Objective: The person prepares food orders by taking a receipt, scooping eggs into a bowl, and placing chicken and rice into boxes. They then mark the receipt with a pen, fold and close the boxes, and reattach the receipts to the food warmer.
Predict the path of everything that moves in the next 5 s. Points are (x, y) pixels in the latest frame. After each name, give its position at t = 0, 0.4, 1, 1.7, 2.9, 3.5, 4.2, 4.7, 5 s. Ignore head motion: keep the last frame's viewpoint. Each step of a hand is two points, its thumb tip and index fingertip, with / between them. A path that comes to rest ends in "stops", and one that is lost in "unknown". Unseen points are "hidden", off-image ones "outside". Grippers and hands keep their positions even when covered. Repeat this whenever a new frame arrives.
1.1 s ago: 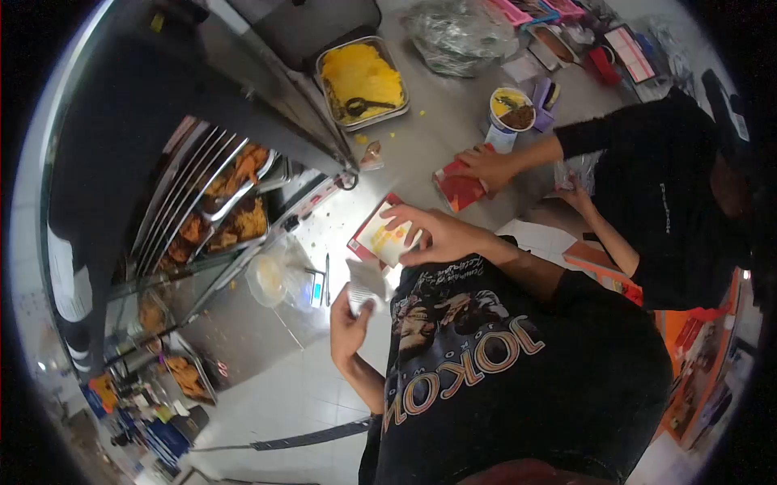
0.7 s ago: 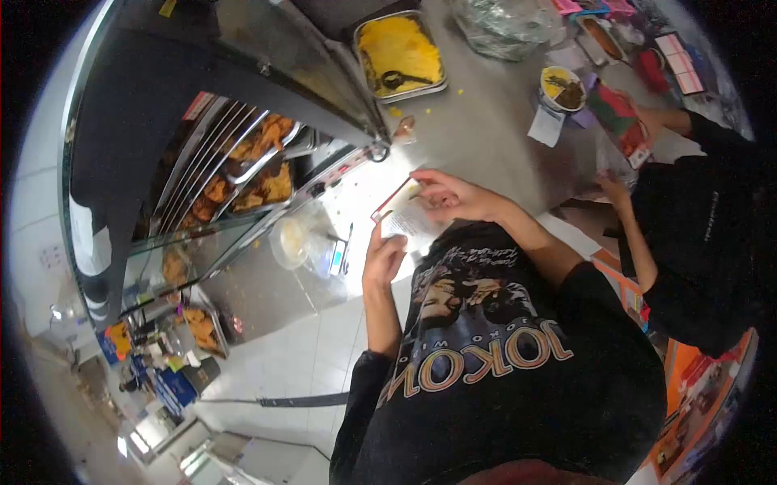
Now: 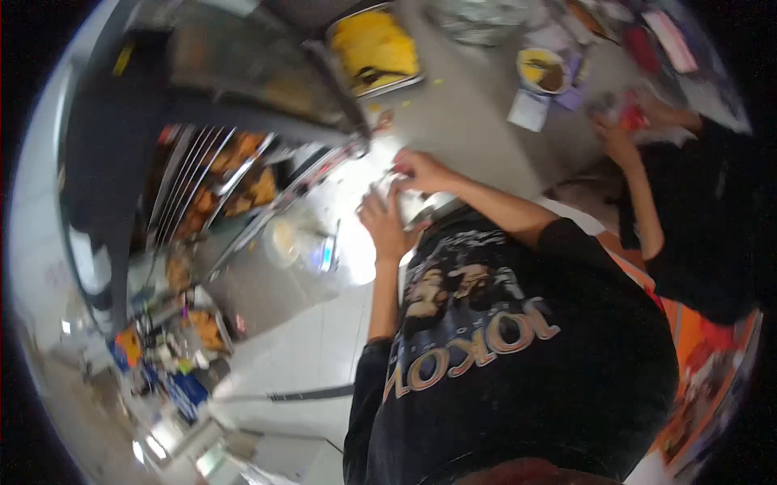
white and red food box: (391, 194) (417, 186) (493, 145) (496, 144) (491, 130) (498, 88) (492, 95) (564, 79) (596, 81)
white paper receipt: (385, 194) (413, 187) (497, 147) (501, 148) (501, 152) (510, 106) (494, 106) (571, 88) (603, 86)
left hand: (423, 218)/(388, 184) (422, 209)/(401, 173) (486, 172)/(493, 129) (483, 179)/(500, 126) (473, 133)/(474, 125) (475, 89)/(480, 82) (476, 92)/(483, 86) (544, 68)/(542, 65) (585, 67)/(551, 62)
right hand: (398, 186)/(396, 163) (571, 111)/(582, 112) (566, 102)/(565, 105) (503, 148)/(515, 152) (578, 84)/(580, 90) (570, 102)/(570, 107) (501, 120)/(506, 122) (550, 133)/(549, 144) (547, 143)/(540, 147)

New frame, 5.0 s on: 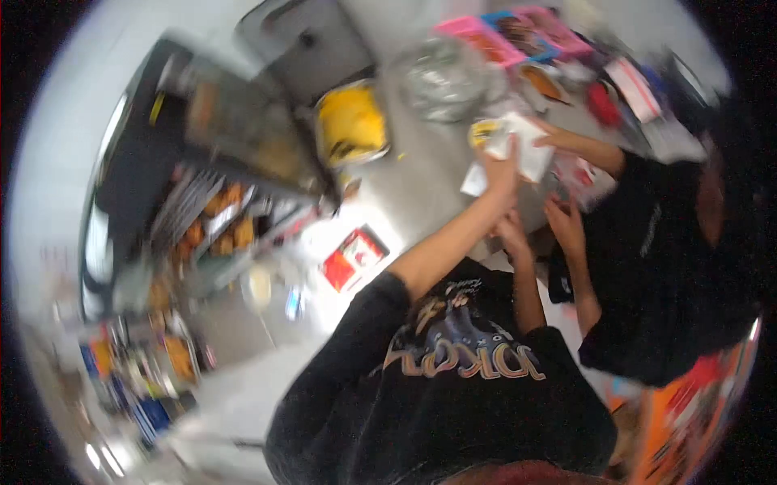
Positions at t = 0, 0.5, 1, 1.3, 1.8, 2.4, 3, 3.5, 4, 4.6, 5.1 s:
red printed food box: (353, 259) (353, 259) (338, 263) (389, 229) (352, 241) hidden hidden hidden hidden hidden hidden
left hand: (513, 135)/(490, 134) (473, 201)/(456, 173) (296, 293)/(294, 295) (318, 281)/(314, 278) (160, 268)/(152, 266) (78, 305)/(72, 304) (87, 301)/(74, 304) (92, 303)/(77, 308) stops
right hand: (490, 207)/(484, 210) (400, 229)/(393, 207) (358, 273)/(326, 247) (401, 248)/(398, 212) (312, 288)/(306, 272) (222, 260)/(211, 244) (173, 308)/(172, 288) (122, 324)/(115, 317) (80, 293)/(75, 289) (83, 292)/(74, 290) (83, 297)/(71, 296)

